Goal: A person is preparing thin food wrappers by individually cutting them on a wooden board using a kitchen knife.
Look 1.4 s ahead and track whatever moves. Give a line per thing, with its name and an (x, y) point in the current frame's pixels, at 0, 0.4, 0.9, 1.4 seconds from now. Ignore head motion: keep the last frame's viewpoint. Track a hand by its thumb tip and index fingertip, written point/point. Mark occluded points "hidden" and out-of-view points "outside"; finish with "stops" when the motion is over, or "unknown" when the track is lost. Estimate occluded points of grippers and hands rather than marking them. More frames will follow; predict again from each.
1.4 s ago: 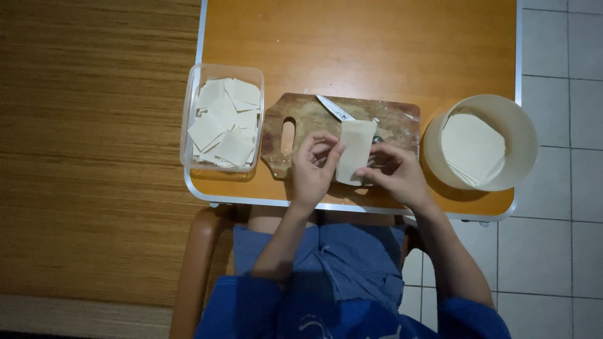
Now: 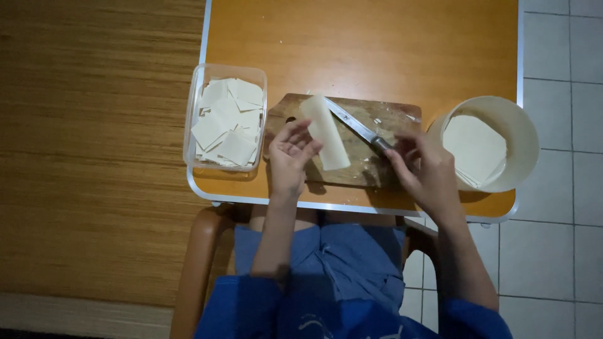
folded thin dough wrapper: (325, 133) (304, 119) (289, 119) (296, 125)
kitchen knife with dark handle: (363, 130) (362, 132) (400, 163) (400, 166)
left hand: (321, 143)/(308, 120) (301, 131)/(275, 105) (291, 131)/(264, 111) (300, 138)/(281, 119)
right hand: (388, 153)/(395, 136) (385, 161)/(392, 143) (437, 192)/(443, 172) (435, 190)/(438, 172)

